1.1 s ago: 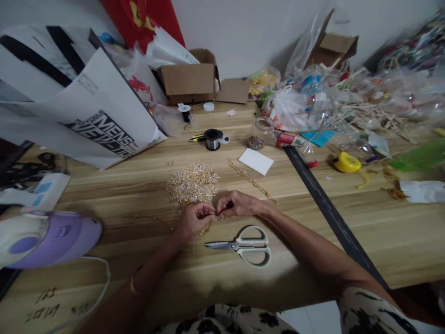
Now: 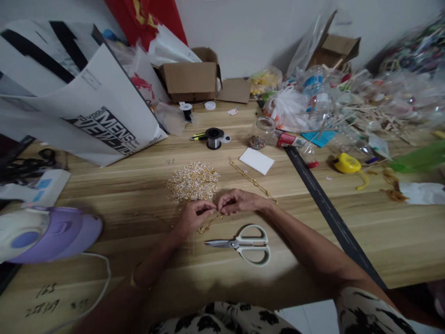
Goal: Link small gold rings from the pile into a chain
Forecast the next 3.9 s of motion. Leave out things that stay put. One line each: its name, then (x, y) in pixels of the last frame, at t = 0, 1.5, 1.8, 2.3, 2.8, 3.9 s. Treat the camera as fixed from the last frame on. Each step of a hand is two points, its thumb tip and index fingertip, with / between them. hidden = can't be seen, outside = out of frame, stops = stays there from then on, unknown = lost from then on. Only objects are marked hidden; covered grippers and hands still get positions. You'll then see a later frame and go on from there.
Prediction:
gold chain in progress: (203, 229) (202, 229) (201, 230) (201, 231) (204, 229) (211, 222)
left hand: (215, 212)/(216, 211) (219, 207)/(221, 211) (219, 209)/(220, 211) (218, 208)/(220, 211) (218, 206)/(220, 208) (208, 229)/(207, 235)

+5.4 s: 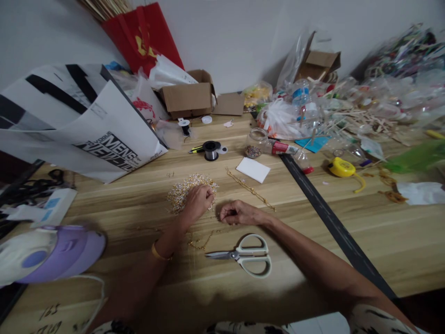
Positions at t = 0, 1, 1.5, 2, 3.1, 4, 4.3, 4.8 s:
left hand: (211, 195)/(212, 198) (220, 190)/(219, 190) (220, 189)/(220, 190) (215, 200)/(215, 202) (215, 196)/(213, 197) (218, 194)/(214, 197) (218, 192)/(213, 196) (215, 187)/(211, 193)

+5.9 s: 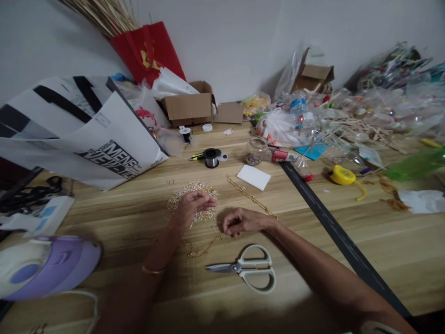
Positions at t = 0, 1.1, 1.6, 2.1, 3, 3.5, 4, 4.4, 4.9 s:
gold chain in progress: (197, 254) (197, 254) (197, 254) (220, 239) (221, 238) (198, 252) stops
left hand: (211, 197)/(208, 200) (166, 195)/(166, 201) (166, 209)/(168, 207) (225, 234)/(223, 236) (222, 230)/(223, 236) (209, 212)/(210, 215) (212, 213)/(211, 215) (213, 217)/(211, 220) (212, 218)/(211, 223)

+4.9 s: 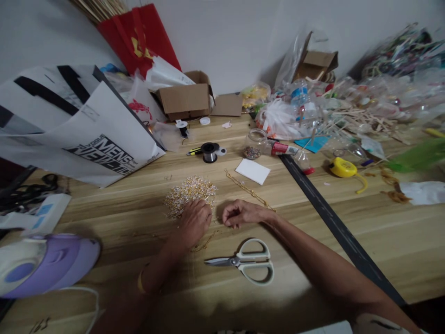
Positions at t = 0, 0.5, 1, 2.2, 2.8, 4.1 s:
left hand: (210, 214)/(209, 219) (211, 213)/(212, 216) (211, 209)/(211, 213) (206, 208)/(210, 209) (212, 213)/(211, 219) (213, 207)/(214, 211)

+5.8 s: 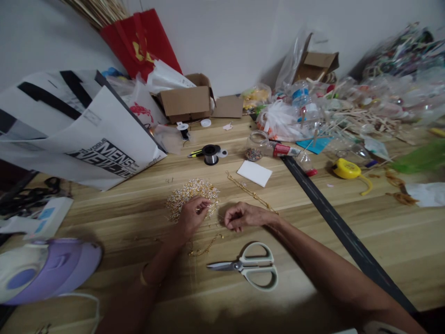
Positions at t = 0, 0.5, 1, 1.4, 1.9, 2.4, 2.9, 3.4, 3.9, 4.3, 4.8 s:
left hand: (205, 208)/(211, 205) (206, 207)/(211, 204) (206, 204)/(208, 206) (206, 204)/(209, 205) (215, 200)/(215, 202) stops

